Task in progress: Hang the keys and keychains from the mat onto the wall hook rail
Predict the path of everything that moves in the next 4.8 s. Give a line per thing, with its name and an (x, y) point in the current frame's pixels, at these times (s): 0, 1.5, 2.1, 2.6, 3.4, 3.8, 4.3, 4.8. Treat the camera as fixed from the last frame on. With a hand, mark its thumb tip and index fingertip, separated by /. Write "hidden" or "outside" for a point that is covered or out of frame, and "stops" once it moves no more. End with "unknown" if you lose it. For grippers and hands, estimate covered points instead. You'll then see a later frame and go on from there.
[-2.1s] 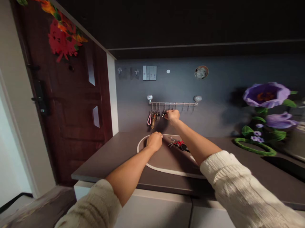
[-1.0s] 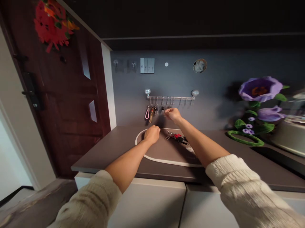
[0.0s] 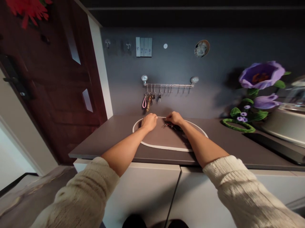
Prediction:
silver key on ring: (166, 125) (156, 117) (162, 110) (169, 97) (167, 98) stops
left hand: (156, 117)/(157, 119) (154, 114)/(156, 115) (157, 117)/(158, 119) (158, 118)/(159, 121) (158, 118)/(158, 121) (158, 118)/(159, 121) (157, 118)/(158, 120) (163, 119)/(164, 120)
right hand: (166, 120)/(166, 120) (156, 115)/(159, 116) (163, 106)/(164, 108) (169, 94)/(170, 95) (168, 94)/(168, 94) (168, 96)/(168, 96) (171, 106)/(170, 104) (173, 115)/(173, 115)

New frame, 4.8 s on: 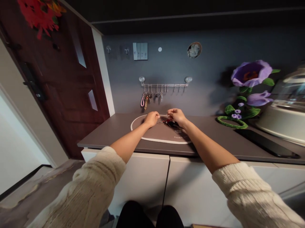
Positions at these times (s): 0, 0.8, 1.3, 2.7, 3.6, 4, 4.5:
bunch of silver keys: (163, 122) (163, 122) (162, 120) (162, 114) (164, 119) stops
left hand: (159, 117)/(160, 117) (161, 122)/(161, 124) (158, 121)/(159, 124) (162, 115)/(162, 115) stops

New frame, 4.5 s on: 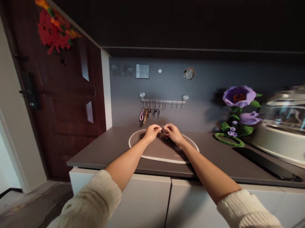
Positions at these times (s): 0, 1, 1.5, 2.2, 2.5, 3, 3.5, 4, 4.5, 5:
bunch of silver keys: (163, 133) (163, 112) stops
key with square red tag: hidden (167, 137) (167, 137) (167, 137) (167, 137) (167, 137) (167, 137) (165, 135) (164, 134) (160, 136)
left hand: (162, 129)/(162, 129) (159, 131)/(159, 134) (159, 130)/(159, 134) (159, 130)/(159, 133) (159, 131)/(160, 133) (162, 135)/(163, 136) (163, 139)/(166, 138) (163, 139)/(163, 139) (161, 134)/(163, 135) (159, 129)/(160, 130)
right hand: (164, 127)/(164, 129) (165, 107)/(164, 108) (165, 109)/(164, 110) (168, 113)/(166, 114) (168, 117)/(167, 119) (169, 129)/(169, 128) (169, 133)/(168, 132) stops

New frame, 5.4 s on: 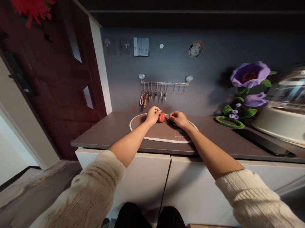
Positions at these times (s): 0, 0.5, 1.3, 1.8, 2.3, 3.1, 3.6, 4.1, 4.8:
slim red keychain: hidden hidden hidden (162, 118) (169, 116) (173, 98) (170, 93) (170, 97) (169, 98)
right hand: (170, 116)/(169, 117) (169, 115)/(168, 115) (165, 117)/(162, 116) (167, 117)/(165, 117) (171, 110)/(170, 111) (174, 92)/(174, 93) (172, 88)/(170, 89) (173, 91)/(170, 92) (171, 93)/(169, 92)

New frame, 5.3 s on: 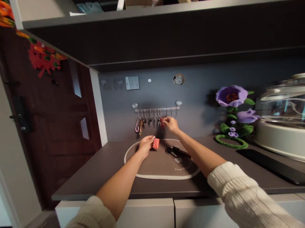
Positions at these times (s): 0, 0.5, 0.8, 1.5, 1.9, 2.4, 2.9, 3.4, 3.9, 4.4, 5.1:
key with square red tag: (156, 144) (156, 143) (161, 142) (166, 133) (169, 120) (168, 117) (172, 116) (177, 117) (178, 121) stops
left hand: (156, 136)/(154, 137) (157, 136)/(155, 136) (161, 136)/(159, 136) (163, 134)/(162, 132) (161, 138)/(162, 138) (162, 139)/(164, 139) (162, 139)/(164, 139) (162, 139)/(164, 139) (162, 139)/(163, 139) (166, 145)/(166, 145) (168, 153)/(168, 149)
right hand: (164, 122)/(163, 121) (161, 134)/(161, 136) (161, 137)/(161, 138) (167, 128)/(168, 129) (170, 115)/(171, 115) (170, 114)/(171, 115) (174, 115)/(175, 114) (179, 115)/(178, 115) (180, 119)/(180, 119) (181, 128)/(180, 126) (171, 146)/(170, 147)

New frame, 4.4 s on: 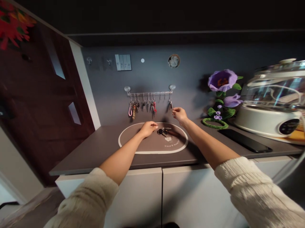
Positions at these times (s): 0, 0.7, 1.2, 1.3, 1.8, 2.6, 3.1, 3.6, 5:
bunch of black keys: (162, 132) (161, 130) (160, 129) (159, 129) (158, 126) (159, 123) (163, 124) (163, 122) (162, 102)
left hand: (158, 127)/(159, 127) (160, 134)/(160, 131) (157, 129)/(159, 126) (157, 128)/(158, 125) (154, 122)/(157, 121) (155, 121)/(157, 118) (158, 123)/(159, 121) (156, 122)/(157, 123) (155, 123)/(157, 125)
right hand: (173, 111)/(173, 110) (163, 128)/(162, 128) (163, 129)/(162, 129) (163, 128)/(162, 129) (161, 125)/(161, 126) (162, 121)/(162, 122) (163, 118)/(164, 119) (163, 116)/(165, 118) (165, 98)/(163, 98)

